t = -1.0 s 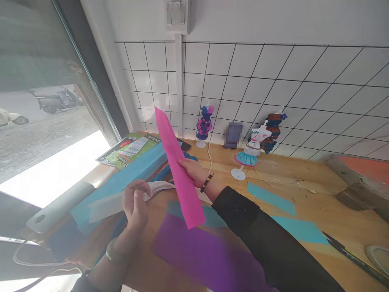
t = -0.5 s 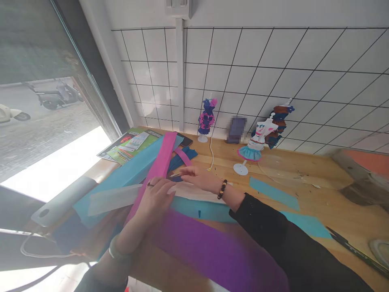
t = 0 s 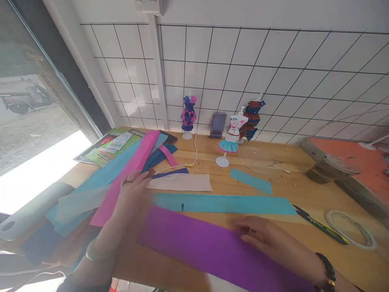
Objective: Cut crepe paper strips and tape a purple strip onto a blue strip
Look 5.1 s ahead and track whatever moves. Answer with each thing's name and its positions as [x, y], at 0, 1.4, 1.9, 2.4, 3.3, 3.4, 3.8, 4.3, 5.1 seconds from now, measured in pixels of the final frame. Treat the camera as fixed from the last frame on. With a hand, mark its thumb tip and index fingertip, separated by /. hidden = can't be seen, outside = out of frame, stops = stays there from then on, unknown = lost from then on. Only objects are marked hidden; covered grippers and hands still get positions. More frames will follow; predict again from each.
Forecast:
purple crepe paper strip: [222, 251] [224, 241] [224, 241] [224, 241] [223, 238] [224, 238] [224, 239] [224, 238] [216, 233]
left hand: [145, 187]/[154, 181] [176, 222]/[178, 205] [176, 220]/[177, 204] [175, 216]/[177, 201] [182, 232]/[183, 219] [184, 245]/[188, 229] [176, 239]/[189, 236] [166, 242]/[167, 224] [149, 211]/[146, 220]
right hand: [243, 235]/[232, 226] [185, 204]/[184, 206] [236, 252]/[236, 258] [311, 284]/[291, 268] [271, 239]/[261, 231] [272, 242]/[261, 232] [272, 238]/[261, 230] [298, 234]/[286, 226] [301, 237]/[295, 228]

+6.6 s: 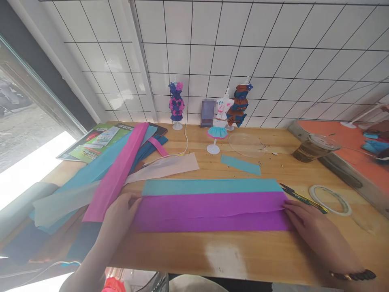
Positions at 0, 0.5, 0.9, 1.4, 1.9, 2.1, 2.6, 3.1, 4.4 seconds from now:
left hand: [140, 197]/[139, 201] [144, 202]/[141, 197] [156, 220]/[160, 212] [153, 216]/[158, 211] [157, 218]/[158, 211] [157, 217]/[158, 212] [248, 227]/[245, 218] [259, 209]/[255, 211] [259, 207]/[252, 209]
right hand: [288, 215]/[283, 207] [288, 216]/[284, 208] [291, 218]/[285, 210] [295, 217]/[286, 211] [294, 213]/[286, 211] [294, 210]/[287, 212] [294, 209]/[290, 214] [294, 208]/[291, 212] [291, 206]/[296, 212]

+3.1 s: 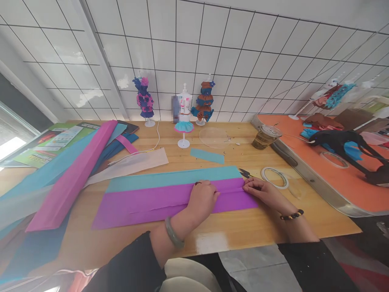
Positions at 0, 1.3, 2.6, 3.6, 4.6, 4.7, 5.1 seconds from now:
left hand: [218, 194]/[216, 196] [219, 192]/[214, 194] [219, 192]/[214, 192] [226, 197]/[226, 196] [226, 198]/[228, 196] [225, 199]/[228, 196] [196, 196]/[197, 197]
right hand: [244, 188]/[244, 192] [244, 187]/[249, 192] [244, 187]/[248, 191] [234, 209]/[228, 190] [235, 210]/[234, 191] [232, 213]/[231, 192] [227, 213]/[226, 195]

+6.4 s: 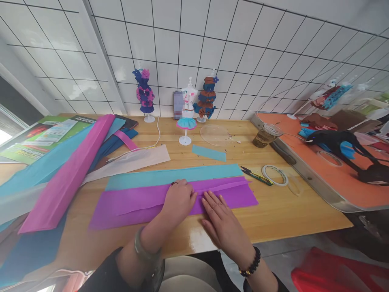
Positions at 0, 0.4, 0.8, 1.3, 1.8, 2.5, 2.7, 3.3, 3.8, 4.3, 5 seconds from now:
left hand: [195, 192]/[191, 196] [196, 192]/[192, 196] [196, 192]/[193, 196] [196, 192]/[192, 196] [195, 193]/[192, 196] [195, 193]/[191, 197] [195, 193]/[191, 197] [195, 193]/[192, 195] [183, 196]/[182, 198] [137, 206]/[138, 209] [114, 203]/[112, 211]
right hand: [204, 220]/[200, 199] [202, 218]/[198, 197] [214, 216]/[210, 197] [209, 214]/[208, 196] [204, 210]/[204, 195] [234, 201]/[239, 187] [238, 199]/[243, 187] [197, 218]/[196, 196] [195, 218]/[196, 197] stops

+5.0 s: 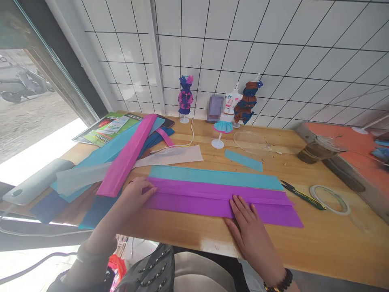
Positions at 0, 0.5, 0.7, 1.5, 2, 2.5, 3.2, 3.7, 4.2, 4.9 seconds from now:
left hand: [157, 187]/[154, 194] [152, 187]/[148, 192] [153, 188]/[148, 192] [151, 187]/[148, 190] [150, 187]/[151, 185] [152, 197]/[157, 199] [180, 217]/[177, 194] stops
right hand: [225, 222]/[229, 201] [226, 223]/[228, 201] [225, 223]/[229, 202] [226, 223]/[229, 202] [225, 222]/[229, 202] [220, 216]/[222, 200] [216, 217]/[223, 199] [186, 217]/[184, 197] [192, 219]/[184, 200] [237, 199]/[231, 191]

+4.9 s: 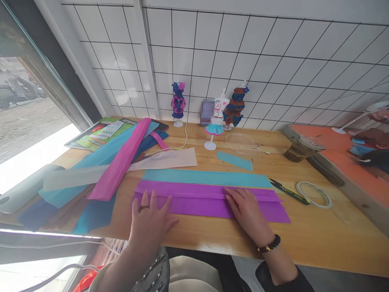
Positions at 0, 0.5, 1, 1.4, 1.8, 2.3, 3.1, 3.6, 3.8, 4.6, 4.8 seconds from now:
left hand: [172, 216]/[171, 197] [180, 213]/[174, 197] [186, 216]/[181, 196] [190, 215]/[183, 196] [191, 216]/[185, 196] [192, 219]/[189, 197] [194, 218]/[191, 198] [184, 217]/[181, 196] [178, 215]/[174, 195] [160, 211]/[150, 192] [172, 212]/[167, 193]
right hand: [228, 197]/[223, 190] [227, 197]/[222, 194] [229, 196]/[224, 193] [237, 199]/[232, 193] [235, 198]/[231, 192] [195, 222]/[188, 208] [204, 223]/[203, 203] [210, 225]/[207, 202] [210, 225]/[208, 203] [209, 226]/[208, 203] [201, 225]/[199, 202]

